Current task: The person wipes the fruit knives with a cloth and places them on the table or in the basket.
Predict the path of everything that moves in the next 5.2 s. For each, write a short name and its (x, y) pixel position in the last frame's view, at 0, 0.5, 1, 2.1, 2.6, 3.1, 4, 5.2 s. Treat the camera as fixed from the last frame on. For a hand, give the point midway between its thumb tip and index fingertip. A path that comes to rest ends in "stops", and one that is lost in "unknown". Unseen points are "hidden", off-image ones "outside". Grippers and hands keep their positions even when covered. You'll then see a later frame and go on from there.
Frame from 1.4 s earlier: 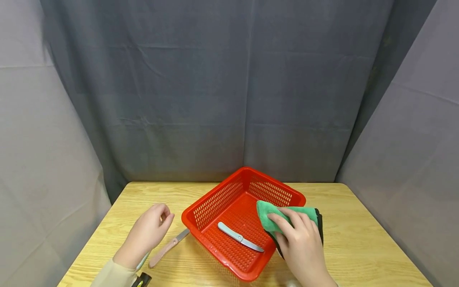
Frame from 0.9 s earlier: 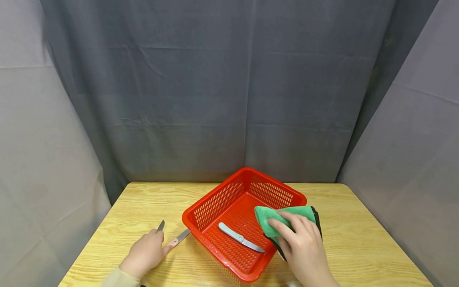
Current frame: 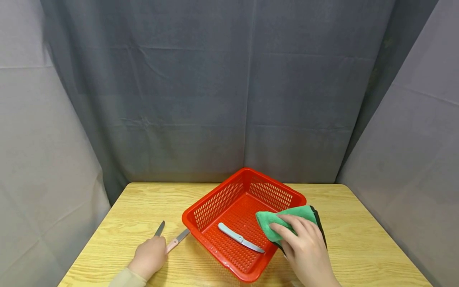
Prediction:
pink fruit knife: (171, 246) (169, 243) (160, 224) (182, 209) (200, 216) (213, 218) (220, 222) (223, 225)
green cloth: (289, 224) (289, 224) (289, 223) (282, 211) (280, 212) (274, 215) (270, 218) (265, 222)
left hand: (174, 250) (168, 248) (159, 231) (183, 219) (201, 226) (213, 228) (219, 228) (224, 228)
right hand: (281, 230) (281, 230) (282, 229) (276, 215) (274, 215) (268, 218) (261, 223) (253, 229)

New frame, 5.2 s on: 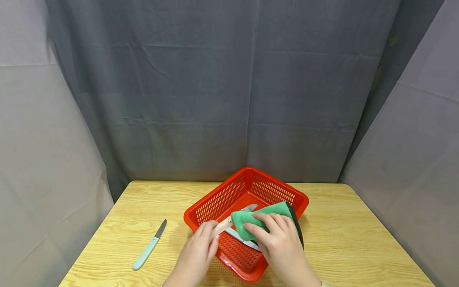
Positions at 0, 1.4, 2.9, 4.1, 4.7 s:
green cloth: (268, 222) (278, 215) (270, 220) (279, 216) (266, 222)
right hand: (255, 229) (267, 217) (258, 227) (266, 219) (253, 230)

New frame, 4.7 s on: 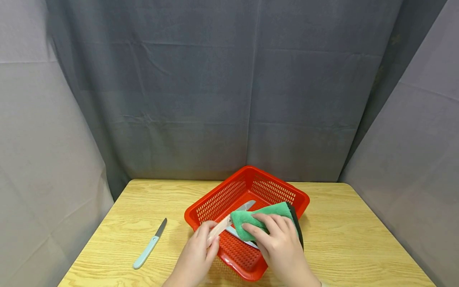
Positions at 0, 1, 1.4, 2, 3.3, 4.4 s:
green cloth: (267, 222) (271, 220) (280, 217) (278, 216) (267, 224) (280, 218)
right hand: (254, 229) (259, 224) (267, 217) (266, 217) (254, 229) (266, 219)

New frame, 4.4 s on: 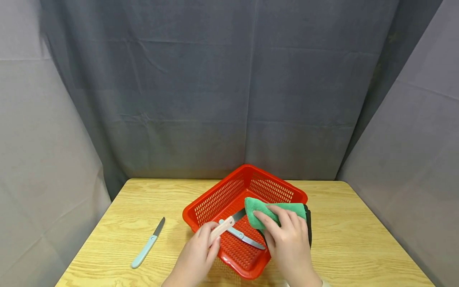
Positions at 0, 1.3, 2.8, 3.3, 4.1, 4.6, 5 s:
pink fruit knife: (226, 224) (226, 225) (219, 221) (215, 218) stops
green cloth: (278, 217) (268, 223) (284, 216) (283, 216) (281, 217) (280, 218) (277, 218)
left hand: (226, 229) (225, 229) (219, 228) (216, 226) stops
right hand: (265, 218) (253, 226) (272, 214) (270, 215) (269, 215) (268, 217) (264, 218)

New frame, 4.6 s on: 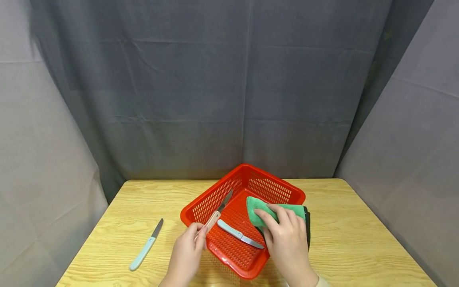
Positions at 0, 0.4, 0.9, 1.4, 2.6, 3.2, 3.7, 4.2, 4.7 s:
pink fruit knife: (214, 218) (213, 219) (217, 221) (218, 222) (222, 222) (220, 220) (219, 219) (224, 220) (224, 220)
green cloth: (278, 217) (275, 218) (265, 219) (258, 219) (268, 213) (269, 214) (269, 217) (265, 218) (264, 218)
left hand: (215, 225) (214, 226) (216, 227) (218, 228) (221, 230) (221, 231) (220, 229) (224, 229) (224, 229)
right hand: (266, 216) (262, 218) (251, 224) (245, 223) (255, 215) (256, 217) (257, 219) (252, 222) (250, 220)

